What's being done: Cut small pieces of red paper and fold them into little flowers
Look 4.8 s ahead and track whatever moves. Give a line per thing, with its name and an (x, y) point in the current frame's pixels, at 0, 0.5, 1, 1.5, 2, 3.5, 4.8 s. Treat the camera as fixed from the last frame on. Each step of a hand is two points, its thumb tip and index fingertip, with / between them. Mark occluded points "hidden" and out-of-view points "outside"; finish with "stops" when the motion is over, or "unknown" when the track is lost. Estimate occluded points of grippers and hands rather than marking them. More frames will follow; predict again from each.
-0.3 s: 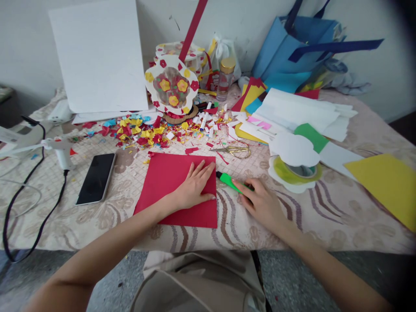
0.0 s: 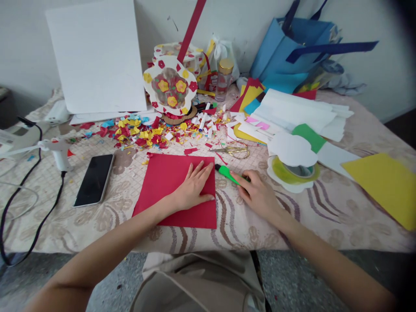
green utility knife: (231, 176) (229, 170) (229, 170) (230, 165) (241, 170) (244, 175) (244, 175)
red paper sheet: (176, 189) (176, 189) (176, 189) (176, 189) (176, 189) (288, 121) (281, 117)
red paper strip: hidden hidden hidden hidden hidden (208, 200) (204, 175)
right hand: (240, 186)/(230, 173) (239, 179)/(229, 168) (239, 179)/(228, 169) (238, 176)/(229, 165) (245, 177)/(241, 164) (332, 105)/(317, 115) (212, 173)/(207, 171)

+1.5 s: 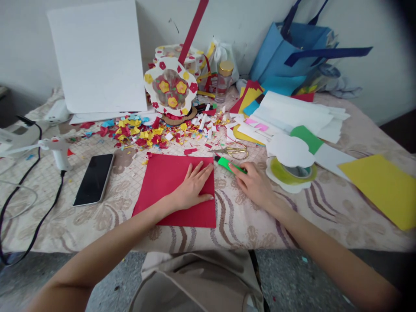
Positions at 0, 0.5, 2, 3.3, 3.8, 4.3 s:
green utility knife: (229, 166) (241, 170) (244, 175) stops
red paper sheet: (176, 189) (176, 189) (287, 122) (280, 119) stops
red paper strip: hidden hidden (208, 200) (204, 175) (201, 170) (197, 185)
left hand: (213, 197)/(215, 166) (211, 211)/(218, 188) (201, 222)/(212, 211) (203, 179)/(204, 182) (189, 157)/(189, 163) (183, 158)/(182, 159)
right hand: (238, 176)/(229, 166) (244, 178)/(240, 165) (329, 108)/(315, 117) (212, 173)/(207, 171) (215, 174)/(208, 159) (216, 173)/(210, 173)

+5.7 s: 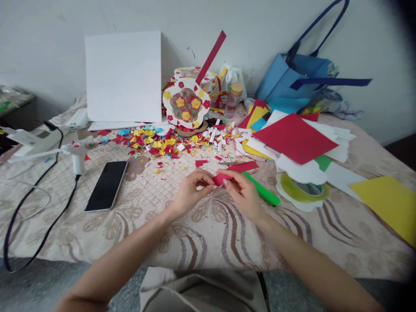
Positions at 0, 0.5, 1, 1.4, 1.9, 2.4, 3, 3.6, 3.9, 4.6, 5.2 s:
red paper strip: (235, 170) (227, 169) (223, 171) (229, 174) (228, 174) (228, 176) (229, 176) (229, 176) (229, 176) (226, 176) (225, 174)
right hand: (226, 182)/(219, 171) (221, 187)/(216, 175) (224, 184)/(224, 182) (224, 179)/(225, 179) (221, 182)/(221, 181) (219, 183)/(218, 185) (218, 183)/(218, 184) (219, 183)/(219, 185) stops

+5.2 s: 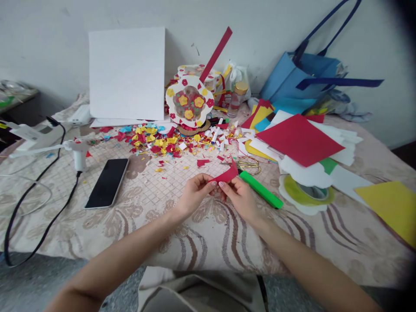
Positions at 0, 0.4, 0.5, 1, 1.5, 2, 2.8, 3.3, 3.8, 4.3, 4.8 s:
green utility knife: (261, 190) (260, 190) (261, 189) (263, 172) (262, 164) stops
red paper strip: (228, 174) (209, 159) (209, 159) (203, 155) (204, 155) (203, 154) (212, 160) (209, 157) (216, 164) stops
gold-handled scissors: (244, 165) (244, 165) (244, 165) (244, 165) (244, 165) (242, 162) (235, 171) (218, 188) stops
left hand: (217, 182)/(214, 185) (201, 166)/(198, 172) (200, 166)/(198, 171) (196, 163)/(193, 169) (197, 163)/(194, 168) (195, 161)/(193, 168) (204, 170)/(200, 174) (198, 166)/(195, 168) (205, 172)/(200, 175) stops
right hand: (219, 183)/(220, 188) (250, 178)/(255, 176) (249, 179)/(255, 178) (255, 168)/(259, 165) (249, 163)/(249, 162) (243, 167)/(240, 163) (226, 181)/(229, 180) (219, 192)/(221, 202) stops

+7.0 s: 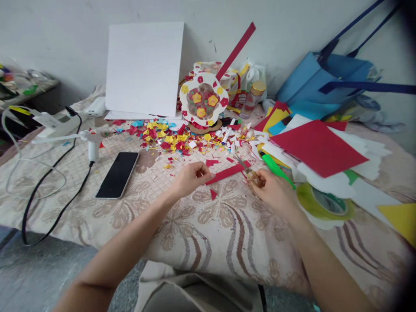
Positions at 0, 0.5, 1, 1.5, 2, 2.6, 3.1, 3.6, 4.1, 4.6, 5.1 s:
gold-handled scissors: (249, 172) (259, 170) (262, 171) stops
small red paper piece: (213, 194) (213, 196) (224, 190) (226, 191) (226, 193) (227, 189) (227, 185) (228, 185) (228, 186) (227, 187) (230, 184)
left hand: (215, 174)/(208, 178) (212, 195)/(214, 194) (224, 188)/(222, 184) (228, 194)/(222, 194) (229, 190)/(223, 193) (222, 191)/(222, 188) (226, 190)/(224, 188) (229, 190)/(225, 190) (228, 188)/(222, 184) stops
right hand: (247, 182)/(255, 183) (253, 174)/(252, 172) (228, 190)/(229, 194) (228, 190)/(227, 192) (227, 194)/(230, 198) (233, 190)/(228, 189) (231, 191)/(230, 188) (231, 189)/(233, 191) (231, 189)/(233, 191) (231, 189)/(233, 192) (237, 182)/(232, 183)

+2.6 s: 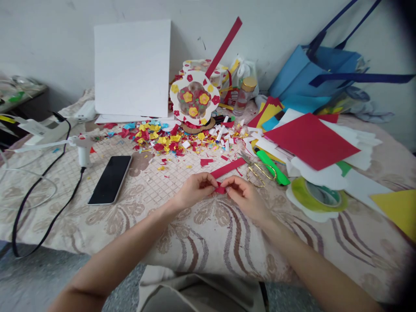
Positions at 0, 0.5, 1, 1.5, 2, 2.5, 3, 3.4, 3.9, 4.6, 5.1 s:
left hand: (216, 190)/(216, 187) (219, 189)/(218, 187) (222, 188)/(219, 188) (222, 187)/(216, 183) (223, 187)/(216, 183) (220, 185)/(214, 182) (221, 185)/(214, 181) (223, 188)/(217, 179) (220, 182)/(220, 189) (222, 189)/(220, 193) (221, 188)/(220, 192)
right hand: (228, 188)/(222, 187) (225, 189)/(223, 187) (225, 188)/(227, 189) (225, 188)/(228, 190) (225, 188)/(227, 190) (230, 180)/(226, 181) (222, 186)/(223, 192) (224, 186)/(225, 190) (224, 185)/(226, 191) (225, 188)/(223, 187) (228, 190)/(222, 191)

